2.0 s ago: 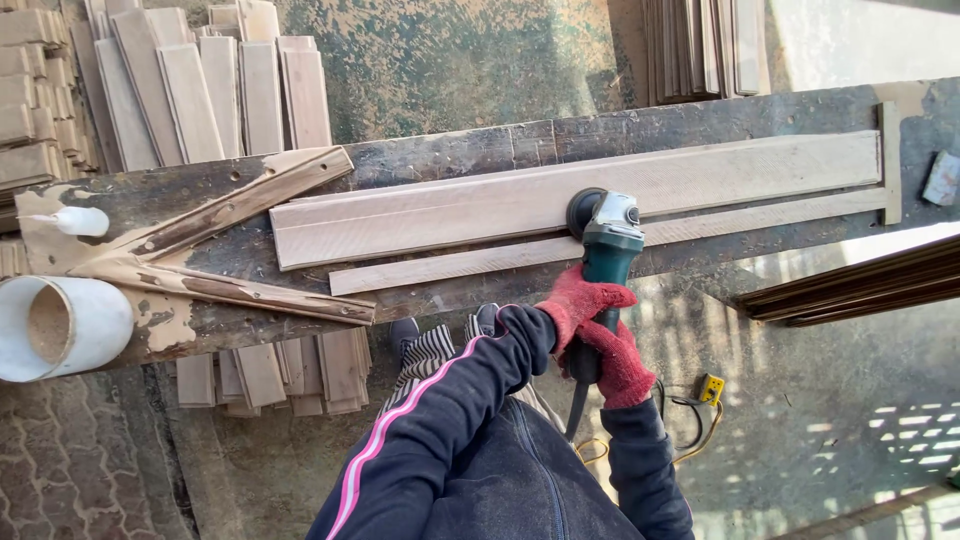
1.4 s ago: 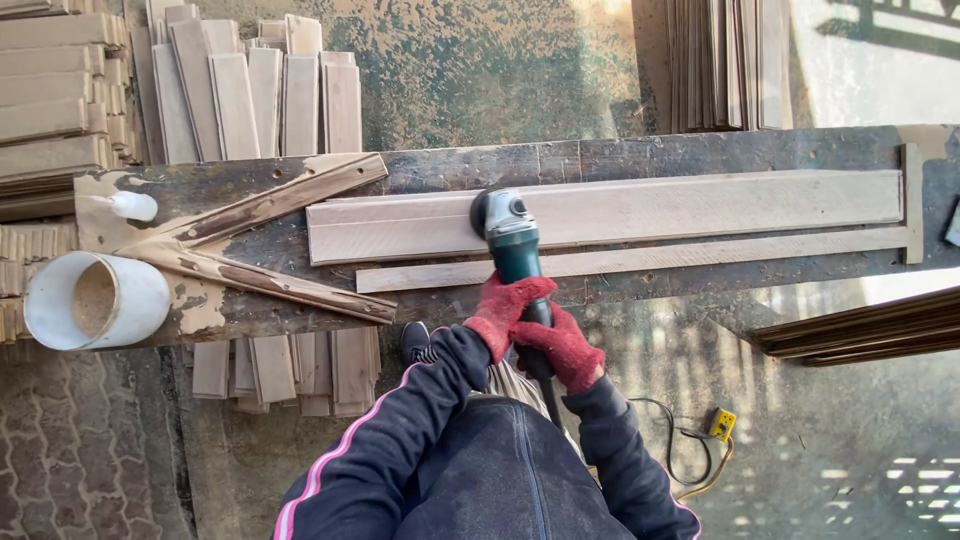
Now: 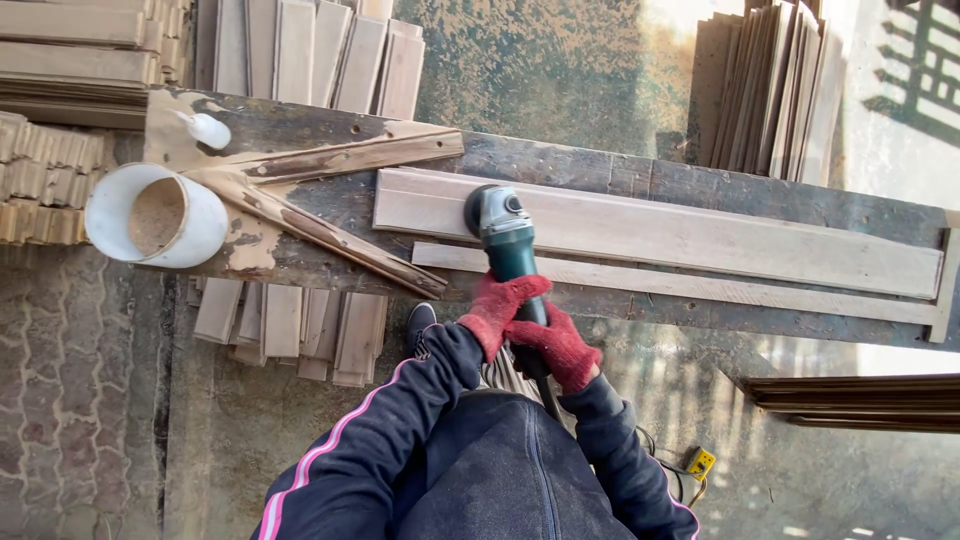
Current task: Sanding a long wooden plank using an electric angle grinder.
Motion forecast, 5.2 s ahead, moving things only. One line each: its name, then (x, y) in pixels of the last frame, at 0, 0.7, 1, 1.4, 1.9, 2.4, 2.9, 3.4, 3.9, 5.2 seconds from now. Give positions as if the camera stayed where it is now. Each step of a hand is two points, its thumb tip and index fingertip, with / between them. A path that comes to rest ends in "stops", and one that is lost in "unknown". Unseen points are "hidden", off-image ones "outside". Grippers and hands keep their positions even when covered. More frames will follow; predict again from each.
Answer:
teal and silver angle grinder: (511, 258) (567, 260) (528, 272) (597, 264) (531, 264) (459, 257) (518, 251) (470, 256) (461, 254) (474, 258)
left hand: (539, 280)/(518, 269) (594, 290)/(573, 272) (558, 297)/(537, 282) (620, 292)/(598, 275) (557, 289)/(539, 275) (487, 282)/(475, 270) (540, 280)/(528, 264) (499, 280)/(485, 266) (492, 279)/(478, 268) (503, 285)/(486, 273)
right hand: (505, 329)/(520, 321) (547, 328)/(558, 327) (516, 345)/(531, 338) (573, 329)/(583, 329) (515, 334)/(527, 335) (439, 327)/(456, 326) (489, 315)/(503, 317) (457, 326)/(472, 321) (448, 325)/(463, 320) (466, 330)/(481, 324)

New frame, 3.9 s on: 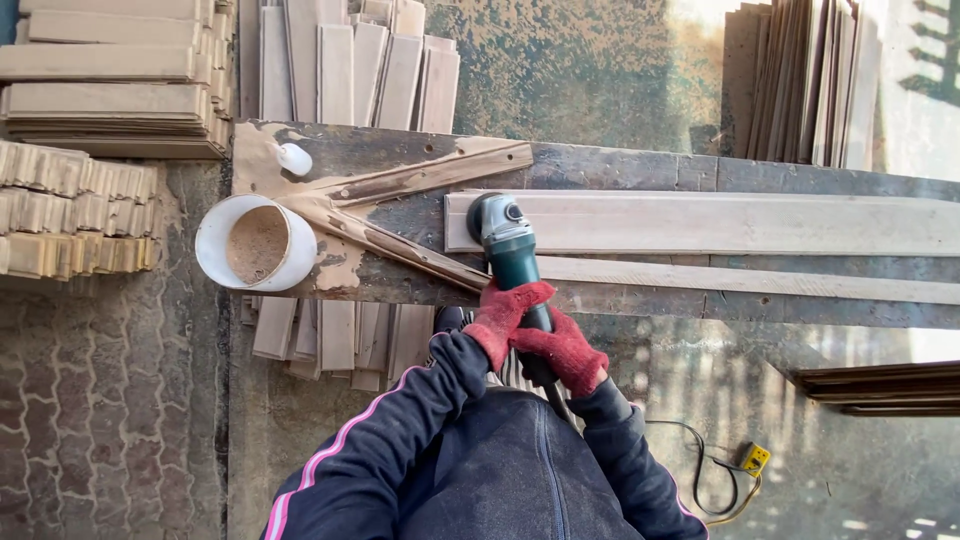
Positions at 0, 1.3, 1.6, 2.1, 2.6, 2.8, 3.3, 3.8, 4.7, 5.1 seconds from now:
teal and silver angle grinder: (513, 262) (526, 266) (606, 263) (533, 278) (471, 279) (495, 277) (613, 282) (532, 280) (559, 263) (484, 271)
left hand: (542, 285)/(524, 275) (556, 291)/(532, 280) (621, 288)/(601, 273) (559, 301)/(540, 288) (504, 299)/(484, 291) (529, 297)/(509, 285) (627, 313)/(609, 294) (559, 303)/(540, 288) (579, 289)/(562, 274) (517, 292)/(494, 286)
right hand: (512, 333)/(523, 328) (527, 337)/(538, 330) (587, 325)/(595, 326) (524, 348)/(535, 344) (473, 352)/(488, 342) (492, 351)/(507, 341) (578, 350)/(583, 342) (518, 352)/(530, 345) (546, 330)/(555, 329) (489, 344)/(503, 335)

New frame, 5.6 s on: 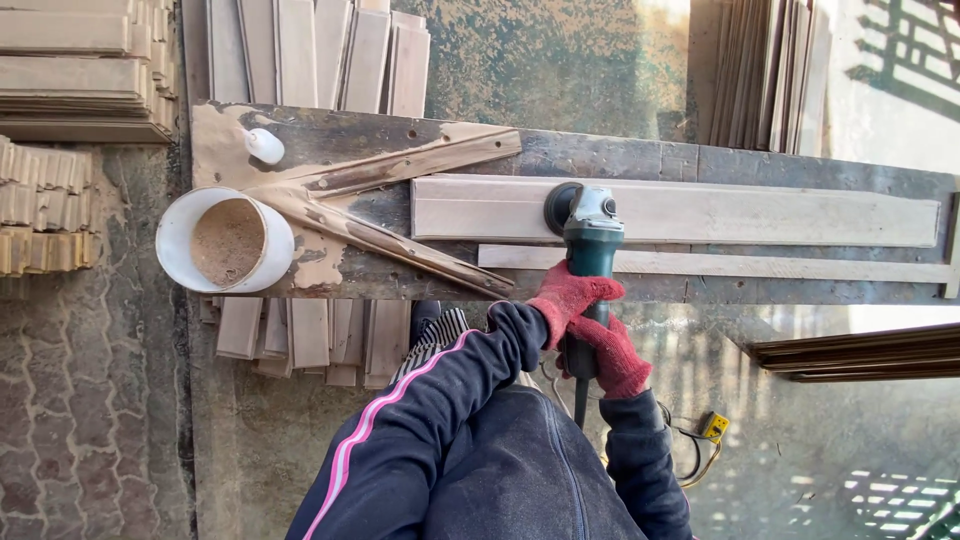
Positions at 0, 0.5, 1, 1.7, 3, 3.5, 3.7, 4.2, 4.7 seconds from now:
teal and silver angle grinder: (590, 253) (520, 259) (475, 266) (473, 257) (548, 257) (595, 262) (566, 263) (466, 268) (523, 264)
left hand: (615, 291)/(593, 273) (545, 283)/(527, 269) (504, 295)/(486, 278) (520, 284)/(487, 270) (585, 284)/(546, 270) (618, 292)/(596, 277) (591, 288)/(569, 274) (501, 279)/(482, 272) (554, 288)/(535, 272)
right hand: (560, 323)/(566, 319) (506, 335)/(518, 329) (465, 339)/(482, 333) (466, 329)/(482, 311) (543, 327)/(554, 313) (576, 326)/(582, 328) (550, 331)/(558, 330) (474, 340)/(485, 326) (516, 337)/(526, 330)

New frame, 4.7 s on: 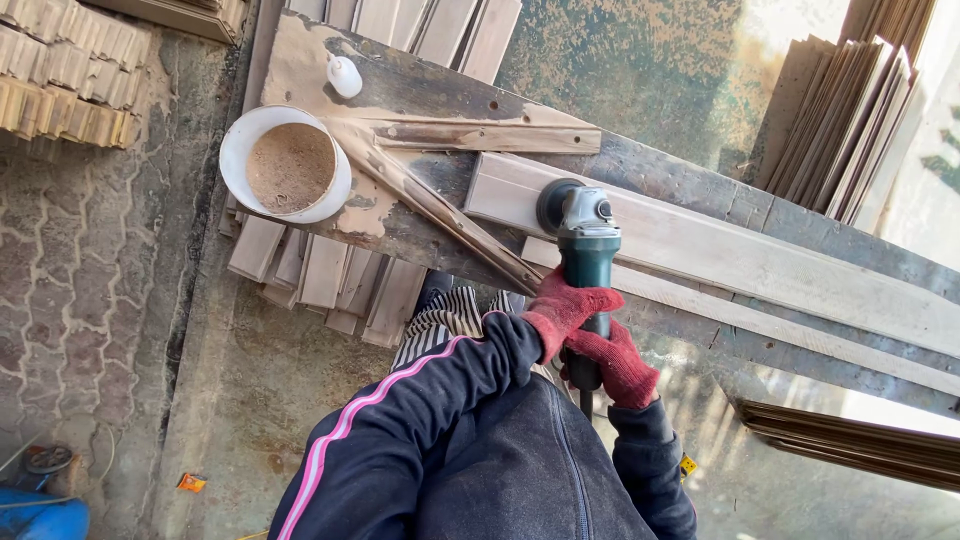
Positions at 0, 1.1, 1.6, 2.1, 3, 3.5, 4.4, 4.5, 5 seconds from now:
teal and silver angle grinder: (586, 262) (584, 268) (589, 257) (652, 276) (554, 252) (580, 258) (582, 261) (571, 254) (631, 278)
left hand: (614, 296)/(593, 274) (612, 304)/(591, 280) (616, 288)/(593, 269) (677, 302)/(652, 286) (589, 273)/(558, 260) (616, 284)/(585, 263) (601, 292)/(577, 271) (591, 287)/(566, 265) (641, 310)/(625, 286)
right hand: (562, 337)/(571, 332) (556, 348)/(567, 333) (579, 335)/(587, 330) (644, 347)/(647, 346) (560, 335)/(570, 316) (563, 336)/(575, 332) (557, 331)/(568, 333) (551, 324)/(562, 324) (596, 341)/(601, 345)

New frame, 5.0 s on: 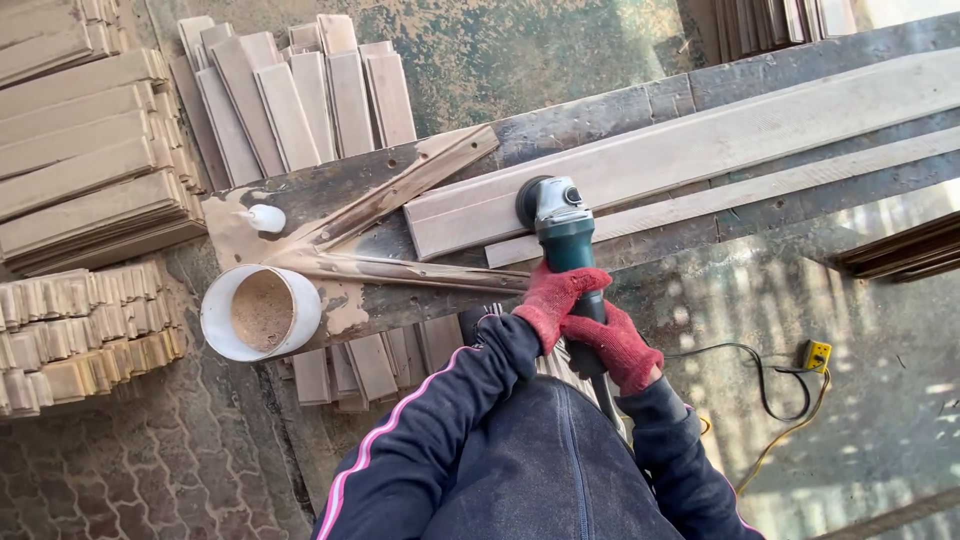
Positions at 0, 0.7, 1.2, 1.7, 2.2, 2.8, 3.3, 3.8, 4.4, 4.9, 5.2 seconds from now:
teal and silver angle grinder: (567, 247) (572, 241) (486, 254) (568, 251) (455, 277) (508, 258) (439, 268) (566, 248) (636, 220) (674, 210) (663, 214)
left hand: (594, 270)/(575, 254) (595, 266)/(577, 251) (522, 267)/(497, 263) (594, 274)/(572, 256) (499, 290)/(477, 286) (541, 277)/(521, 263) (486, 273)/(458, 276) (593, 275)/(572, 259) (669, 245)/(641, 231) (711, 228)/(676, 218) (713, 214)/(679, 215)
right hand: (561, 324)/(575, 322) (555, 313)/(571, 315) (492, 330)/(511, 318) (553, 320)/(566, 321) (468, 356)/(487, 340) (509, 331)/(527, 327) (452, 353)/(469, 328) (556, 318)/(569, 319) (639, 291)/(649, 290) (689, 280)/(693, 275) (692, 294)/(695, 281)

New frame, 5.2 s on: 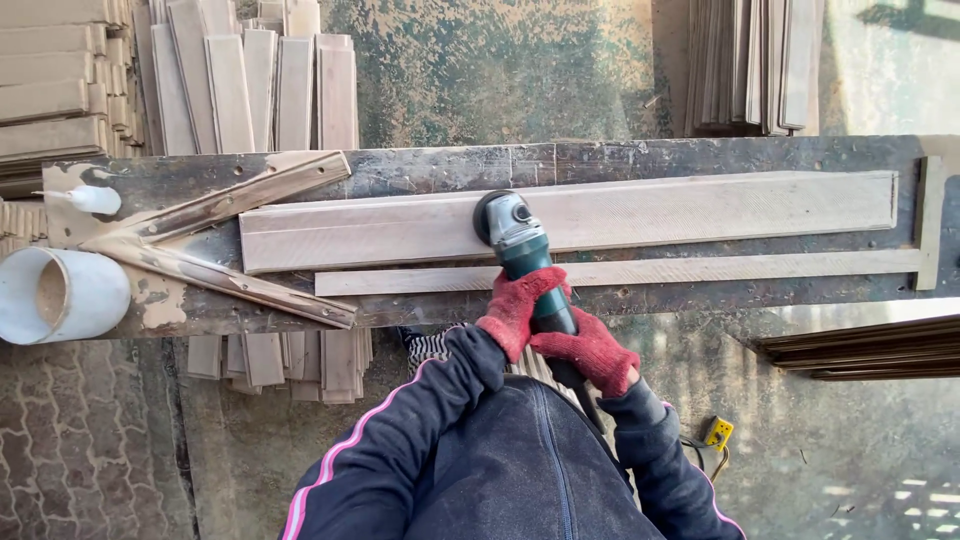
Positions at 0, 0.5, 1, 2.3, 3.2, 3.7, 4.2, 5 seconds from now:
teal and silver angle grinder: (526, 261) (557, 257) (632, 263) (632, 272) (622, 269) (481, 282) (643, 267) (627, 261)
left hand: (569, 272)/(551, 264) (596, 271)/(575, 257) (658, 281)/(639, 263) (664, 290)/(637, 271) (653, 287)/(629, 266) (527, 288)/(506, 283) (671, 284)/(649, 262) (659, 282)/(637, 261)
right hand: (530, 347)/(547, 334) (547, 329)/(551, 312) (605, 323)/(612, 320) (611, 334)/(612, 337) (599, 337)/(605, 334) (483, 357)/(490, 333) (610, 329)/(617, 323) (597, 326)/(602, 322)

